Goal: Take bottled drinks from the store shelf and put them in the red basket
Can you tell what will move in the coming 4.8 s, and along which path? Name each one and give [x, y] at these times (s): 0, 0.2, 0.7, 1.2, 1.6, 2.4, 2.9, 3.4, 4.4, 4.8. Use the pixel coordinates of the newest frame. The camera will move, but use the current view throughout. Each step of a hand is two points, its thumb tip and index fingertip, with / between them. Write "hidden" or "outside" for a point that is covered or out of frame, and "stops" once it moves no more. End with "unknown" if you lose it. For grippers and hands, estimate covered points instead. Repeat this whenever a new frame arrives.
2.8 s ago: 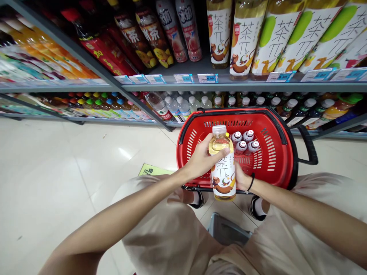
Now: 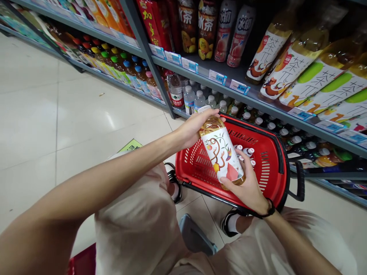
yellow tea bottle with white cartoon label: [221, 150] [220, 149] [223, 153] [227, 155] [224, 158] [235, 170] [224, 160] [231, 169] [220, 159] [226, 159]
left hand: [221, 109]/[220, 117] [223, 111]/[221, 117] [225, 113]/[223, 121] [229, 114]/[228, 123] [232, 120]/[227, 129] [233, 123]/[232, 136] [234, 125]/[227, 130] [233, 125]/[228, 136] [233, 124]/[230, 130] [249, 143]/[242, 145]
right hand: [221, 178]/[235, 152] [220, 178]/[235, 151] [229, 178]/[232, 156] [244, 164]/[226, 162] [234, 168]/[216, 170] [248, 160]/[220, 186] [231, 163]/[215, 164] [243, 163]/[213, 179] [214, 184]/[218, 160] [215, 182]/[218, 165]

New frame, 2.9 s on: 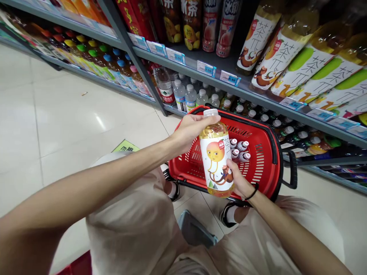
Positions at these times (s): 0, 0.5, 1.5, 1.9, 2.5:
yellow tea bottle with white cartoon label: [217, 155] [223, 164] [214, 155] [222, 155] [233, 158]
left hand: [224, 118]/[219, 124] [224, 118]/[220, 130] [224, 117]/[221, 124] [241, 136]/[234, 139] [245, 148]/[234, 147]
right hand: [224, 158]/[208, 160] [236, 157]/[206, 176] [208, 180]/[211, 155] [209, 178]/[212, 161] [217, 173]/[223, 155]

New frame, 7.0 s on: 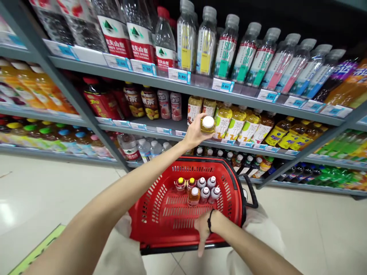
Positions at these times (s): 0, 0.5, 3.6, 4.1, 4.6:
yellow tea bottle with white cartoon label: [206, 127] [195, 177] [198, 203] stops
left hand: [213, 133]/[206, 114] [194, 158]/[188, 150] [202, 189]/[195, 174] stops
right hand: [201, 257]/[203, 238] [204, 175]/[193, 184] [193, 194]/[184, 203] stops

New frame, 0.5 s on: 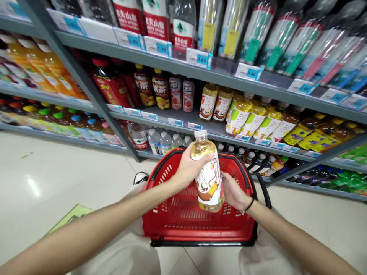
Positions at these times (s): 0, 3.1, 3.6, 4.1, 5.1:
yellow tea bottle with white cartoon label: [208, 173] [211, 200] stops
left hand: [214, 155]/[206, 146] [222, 190]/[213, 172] stops
right hand: [219, 173]/[206, 180] [208, 192]/[198, 199] stops

